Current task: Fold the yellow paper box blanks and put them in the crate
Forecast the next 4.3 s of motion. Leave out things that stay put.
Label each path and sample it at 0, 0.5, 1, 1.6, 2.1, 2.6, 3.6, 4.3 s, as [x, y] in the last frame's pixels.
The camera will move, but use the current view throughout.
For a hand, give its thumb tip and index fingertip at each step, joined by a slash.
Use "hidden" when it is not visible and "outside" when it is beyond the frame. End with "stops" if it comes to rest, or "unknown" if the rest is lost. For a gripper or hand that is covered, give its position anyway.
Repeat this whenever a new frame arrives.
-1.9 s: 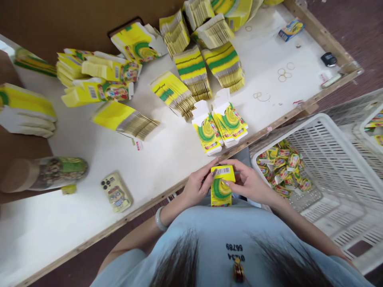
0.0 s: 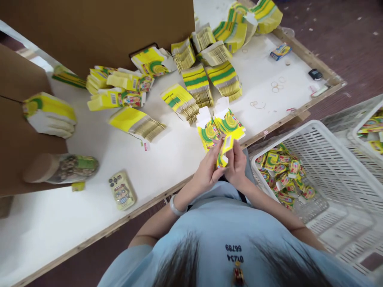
yellow paper box: [225, 151] [219, 176] [220, 187] [205, 181] [216, 165] hidden hidden hidden
yellow paper box: hidden [207, 131] [207, 131] [207, 131] [207, 131] [201, 135] [209, 124] [207, 145]
left hand: [226, 171]/[223, 142] [216, 167]/[216, 156] [215, 178]/[216, 170] [197, 173]/[199, 159] [209, 145]/[209, 133] [200, 109]/[195, 113] [207, 131]/[197, 106] [201, 138]/[203, 132]
right hand: [228, 150]/[220, 143] [227, 168]/[233, 156] [231, 172]/[225, 168] [205, 184]/[197, 166] [224, 152]/[214, 146] [276, 129]/[277, 124] [213, 107]/[205, 107] [215, 132]/[218, 127]

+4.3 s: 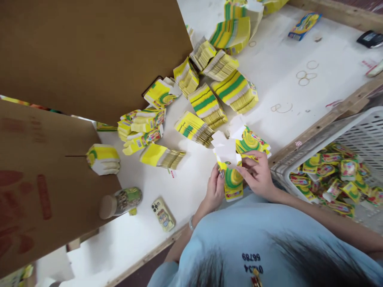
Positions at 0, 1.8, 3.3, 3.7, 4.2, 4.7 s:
yellow paper box: hidden [228, 156] [232, 169] [242, 185] [243, 186] [251, 184]
left hand: [224, 174]/[224, 161] [222, 135]/[215, 135] [227, 177]/[221, 159] [232, 185]/[235, 174] [233, 177]/[236, 169] [227, 165]/[229, 153]

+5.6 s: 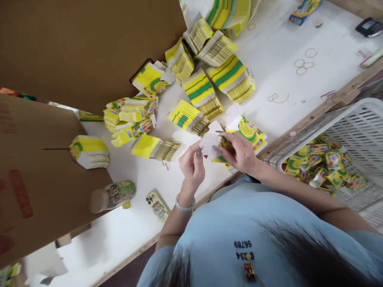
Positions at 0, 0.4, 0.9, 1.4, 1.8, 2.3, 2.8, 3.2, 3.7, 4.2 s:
yellow paper box: [218, 144] [239, 139] [232, 165] [239, 179] [239, 175] [328, 166] hidden hidden hidden hidden
yellow paper box: hidden hidden hidden [222, 143] [222, 143] [224, 148] [219, 144] [225, 145] [222, 149] [227, 166]
left hand: [206, 156]/[207, 144] [233, 166]/[227, 141] [225, 169]/[218, 150] [225, 170]/[232, 155] [229, 169]/[234, 156] [219, 131]/[209, 122] [201, 130]/[200, 134] [218, 156]/[207, 128] [223, 158]/[227, 144] [221, 167]/[211, 149]
right hand: [218, 149]/[214, 135] [241, 142]/[228, 134] [234, 158]/[234, 153] [240, 178]/[231, 167] [240, 176]/[229, 161] [305, 148]/[301, 147] [214, 146]/[218, 130] [226, 142]/[219, 131] [228, 140]/[222, 141] [232, 160]/[228, 156]

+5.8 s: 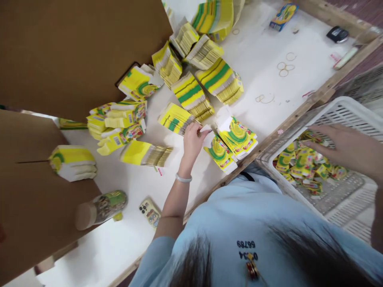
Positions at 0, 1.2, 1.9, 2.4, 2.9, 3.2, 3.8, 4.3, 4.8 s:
yellow paper box: [218, 150] [219, 155] [232, 179] [230, 178] [321, 167] hidden hidden hidden hidden
yellow paper box: hidden hidden [216, 146] [216, 146] [219, 150] [216, 145] [229, 145] [221, 160] [228, 178]
left hand: [209, 129]/[204, 129] [215, 160]/[214, 148] [216, 172]/[221, 155] [219, 172]/[225, 158] [208, 130]/[203, 132] [199, 134]/[203, 132] [232, 175]/[229, 145] [216, 167]/[202, 148] [214, 172]/[214, 153]

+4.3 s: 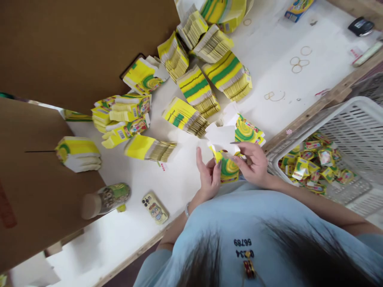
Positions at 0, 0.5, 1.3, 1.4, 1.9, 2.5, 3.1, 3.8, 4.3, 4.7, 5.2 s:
yellow paper box: [226, 159] [232, 177] [232, 175] [263, 167] hidden hidden hidden hidden hidden hidden hidden
yellow paper box: hidden [220, 143] [220, 143] [220, 143] [222, 146] [232, 145] [226, 159] [233, 177] [233, 177] [316, 165] hidden
left hand: [220, 165]/[206, 145] [218, 170]/[218, 151] [219, 160]/[217, 142] [220, 145]/[210, 129] [206, 132]/[206, 126] [232, 179]/[212, 139] [221, 162]/[221, 152] [219, 169]/[224, 154] [220, 168]/[226, 155] [218, 131]/[207, 122] [201, 136]/[207, 129]
right hand: [233, 157]/[234, 146] [236, 168]/[228, 158] [240, 159]/[230, 157] [263, 149]/[253, 148] [238, 147]/[236, 130] [228, 154]/[219, 139] [231, 149]/[234, 142] [236, 179]/[226, 165] [235, 176]/[224, 163] [294, 140]/[294, 139] [212, 148]/[213, 129]

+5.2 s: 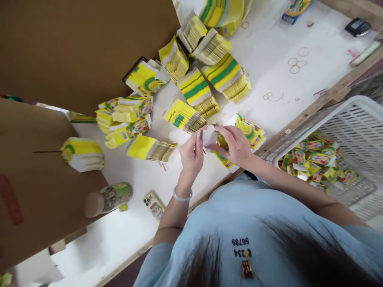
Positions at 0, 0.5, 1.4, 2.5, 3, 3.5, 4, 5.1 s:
yellow paper box: [218, 141] [236, 141] [229, 171] [328, 166] hidden hidden hidden hidden
yellow paper box: hidden hidden [218, 140] [222, 148] [212, 145] [224, 149] [228, 169] [232, 177]
left hand: [199, 136]/[206, 128] [231, 172]/[226, 142] [216, 168]/[216, 153] [213, 126]/[207, 127] [194, 141]/[201, 140] [223, 161]/[226, 144] [219, 168]/[218, 152] [218, 163]/[225, 149]
right hand: [211, 147]/[212, 129] [231, 144]/[219, 135] [234, 162]/[226, 154] [303, 139]/[309, 134] [211, 147]/[210, 133] [230, 140]/[221, 136] [230, 154]/[228, 158] [234, 168]/[226, 162]

